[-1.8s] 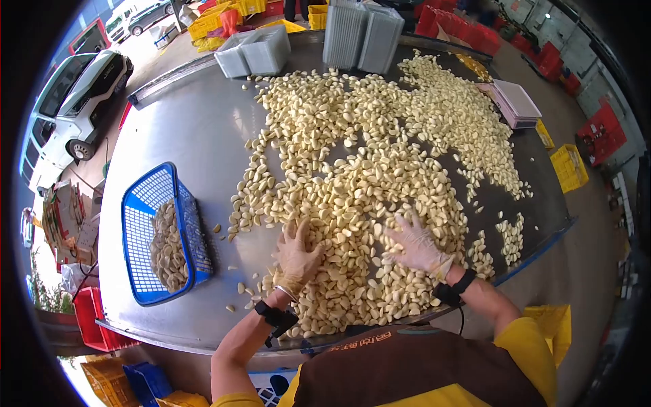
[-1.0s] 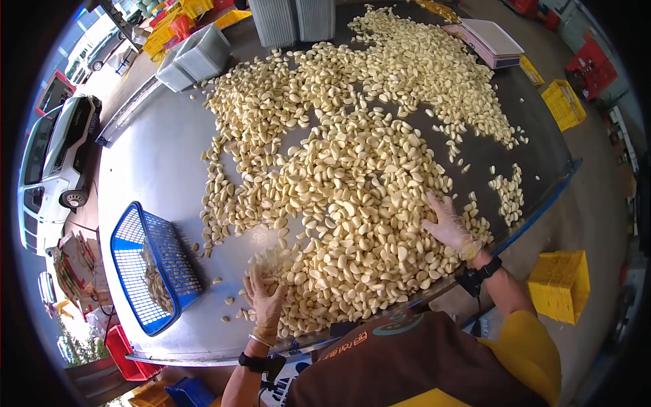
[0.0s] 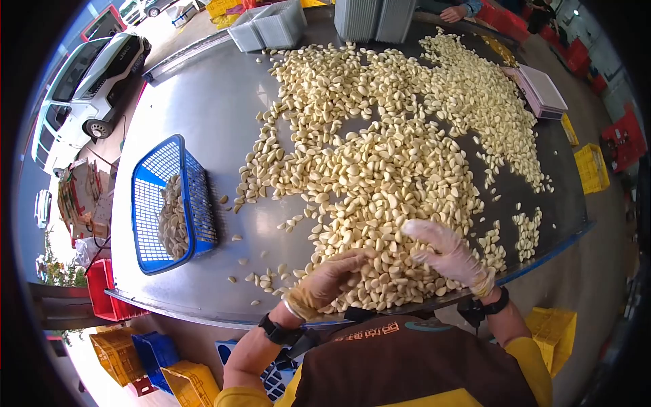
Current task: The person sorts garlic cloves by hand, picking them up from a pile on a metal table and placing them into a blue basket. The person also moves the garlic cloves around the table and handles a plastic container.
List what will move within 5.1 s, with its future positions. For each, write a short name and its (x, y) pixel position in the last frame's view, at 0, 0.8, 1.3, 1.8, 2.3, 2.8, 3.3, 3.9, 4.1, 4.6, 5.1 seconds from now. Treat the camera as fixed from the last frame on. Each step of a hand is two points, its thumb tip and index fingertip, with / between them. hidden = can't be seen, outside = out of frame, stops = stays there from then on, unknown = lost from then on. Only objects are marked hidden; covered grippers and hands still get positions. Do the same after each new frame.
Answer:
pile of peeled garlic cloves: (392, 198) (383, 201) (392, 180) (396, 168) (389, 142) (433, 114) (475, 141) (474, 156) (471, 148) (465, 119) (457, 111)
left hand: (360, 256)/(374, 256) (289, 255)/(275, 227) (302, 275)/(293, 273) (445, 233)/(434, 215) (253, 169)/(238, 159) (447, 144)/(433, 127) (297, 226)/(280, 213) (412, 226)/(384, 188) (462, 211)/(436, 174) (491, 199)/(477, 170) (497, 193)/(487, 174)
right hand: (415, 255)/(409, 235) (407, 210)/(408, 205) (333, 305)/(317, 294) (464, 225)/(463, 213) (357, 235)/(338, 219) (449, 164)/(447, 151) (350, 275)/(328, 260) (517, 211)/(533, 186) (528, 205)/(541, 197) (489, 135)/(494, 130) (488, 131)/(493, 130)

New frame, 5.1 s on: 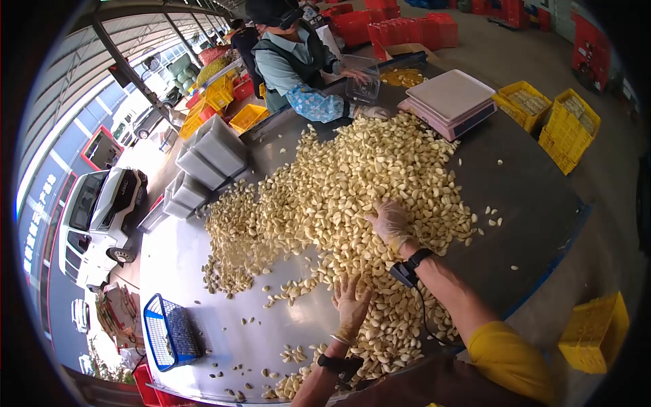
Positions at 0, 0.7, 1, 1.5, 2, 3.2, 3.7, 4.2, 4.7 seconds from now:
pile of peeled garlic cloves: (351, 198) (371, 212) (371, 212) (371, 212) (362, 215) (296, 256) (273, 261) (273, 261) (256, 262)
left hand: (371, 292)/(358, 275) (373, 267)/(374, 271) (394, 285)/(389, 286) (364, 311)/(383, 311) (149, 326)/(146, 321) (254, 345)/(262, 350) (183, 360)/(169, 353) (196, 382)/(189, 378) (198, 381)/(195, 378)
right hand: (364, 218)/(376, 209) (382, 277)/(379, 270) (402, 287)/(394, 275) (381, 334)/(364, 330) (362, 320)/(356, 315) (316, 348)/(305, 336) (273, 314)/(263, 304) (207, 369)/(199, 358) (299, 387)/(297, 385)

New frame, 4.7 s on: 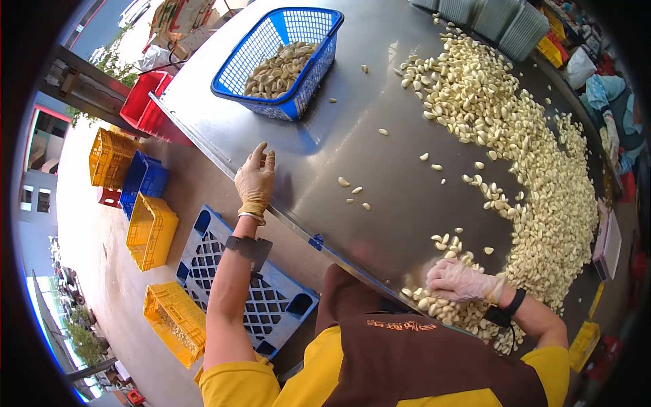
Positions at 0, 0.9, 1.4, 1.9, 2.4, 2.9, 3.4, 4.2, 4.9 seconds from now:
pile of peeled garlic cloves: (539, 168) (553, 246) (556, 247) (562, 207) (581, 206) (592, 224) (582, 223) (573, 234) (575, 237)
left hand: (272, 154)/(265, 144) (375, 232)/(396, 186) (489, 308)/(513, 261) (554, 251)/(557, 218) (546, 243)/(558, 220) (417, 275)/(428, 254) (418, 274)/(420, 257) (546, 292)/(556, 265) (546, 297)/(537, 295)
right hand: (436, 297)/(434, 291) (516, 315)/(521, 300) (516, 310)/(537, 308) (550, 231)/(547, 230) (570, 249)/(582, 236) (438, 300)/(430, 286) (497, 334)/(501, 328) (550, 297)/(552, 288) (546, 309)/(547, 298)

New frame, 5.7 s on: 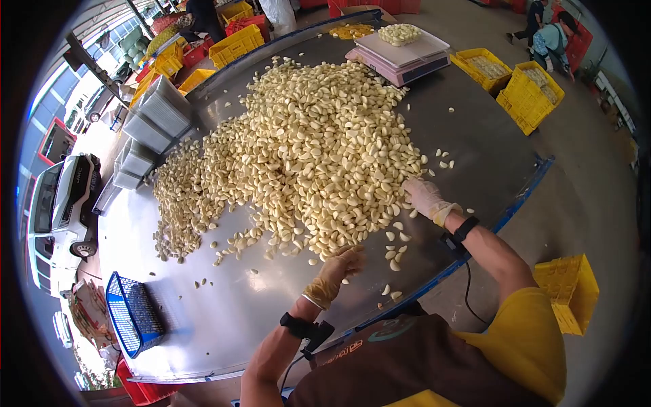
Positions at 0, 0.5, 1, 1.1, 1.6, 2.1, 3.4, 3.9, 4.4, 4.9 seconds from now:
pile of peeled garlic cloves: (315, 153) (294, 152) (278, 150) (273, 149) (286, 141) (286, 141) (277, 136) (276, 138) (284, 143) (286, 141)
handful of blemished garlic cloves: hidden (336, 253) (291, 250) (292, 251) hidden hidden (294, 240) (272, 253) (277, 248) (283, 248)
left hand: (353, 249)/(362, 246) (329, 235)/(342, 233) (279, 236)/(289, 230) (278, 235)/(289, 229) (293, 233)/(303, 238) (303, 233)/(315, 237) (282, 237)/(297, 228) (258, 242)/(262, 238) (266, 241)/(270, 233) (272, 241)/(276, 235)
right hand: (403, 191)/(403, 192) (334, 177)/(333, 174) (290, 157)/(288, 153) (285, 161)/(285, 158) (300, 229)/(291, 218) (306, 226)/(306, 221) (298, 234)/(279, 219) (308, 214)/(299, 206) (297, 103)/(287, 96) (298, 105)/(291, 99)

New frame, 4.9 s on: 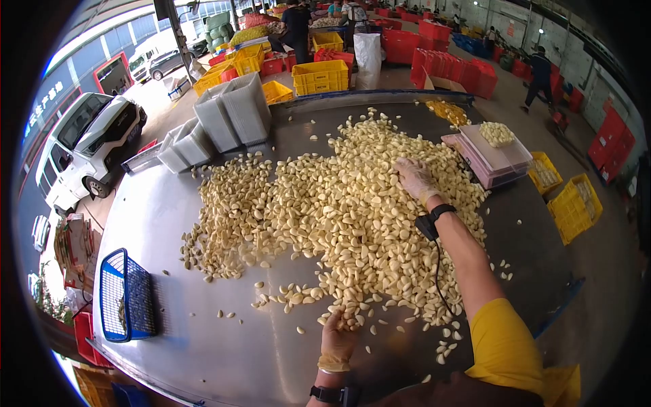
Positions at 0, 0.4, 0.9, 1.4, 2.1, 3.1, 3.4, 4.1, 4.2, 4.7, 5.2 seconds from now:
pile of peeled garlic cloves: (376, 209) (371, 212) (404, 219) (403, 223) (397, 232) (397, 224) (386, 219) (378, 224) (372, 227) (306, 215) (283, 208)
handful of blemished garlic cloves: (349, 321) (346, 320) (375, 330) (368, 325) (394, 336) (324, 323) (318, 322) (310, 320) (282, 327) hidden hidden
left hand: (339, 310)/(345, 306) (337, 310)/(344, 304) (370, 316)/(378, 314) (362, 316)/(368, 310) (389, 324)/(401, 321) (309, 313)/(312, 303) (304, 313)/(306, 303) (294, 309)/(296, 303) (268, 316)/(269, 310) (124, 284)/(106, 267) (211, 223)/(203, 210)
right hand: (400, 177)/(394, 168) (403, 177)/(401, 165) (400, 322)/(394, 308) (471, 288)/(470, 280) (411, 324)/(401, 308) (361, 321)/(355, 307) (325, 280)/(317, 269) (351, 376)/(332, 364) (361, 321)/(350, 306) (366, 300)/(361, 283) (363, 296)/(365, 280)

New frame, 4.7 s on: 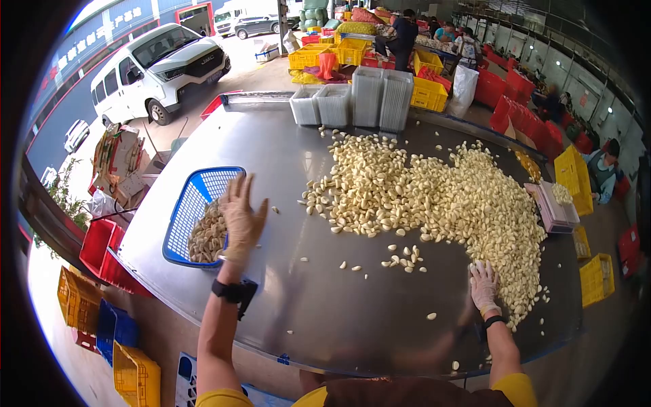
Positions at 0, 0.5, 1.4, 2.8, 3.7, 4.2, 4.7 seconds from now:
pile of peeled garlic cloves: (448, 203) (426, 191) (432, 203) (460, 216) (469, 222) stops
left hand: (267, 201)/(251, 174) (357, 181)/(347, 167) (393, 193)/(396, 193) (425, 157)/(422, 151) (416, 176)/(417, 164) (432, 177)/(433, 174) (365, 168)/(364, 151)

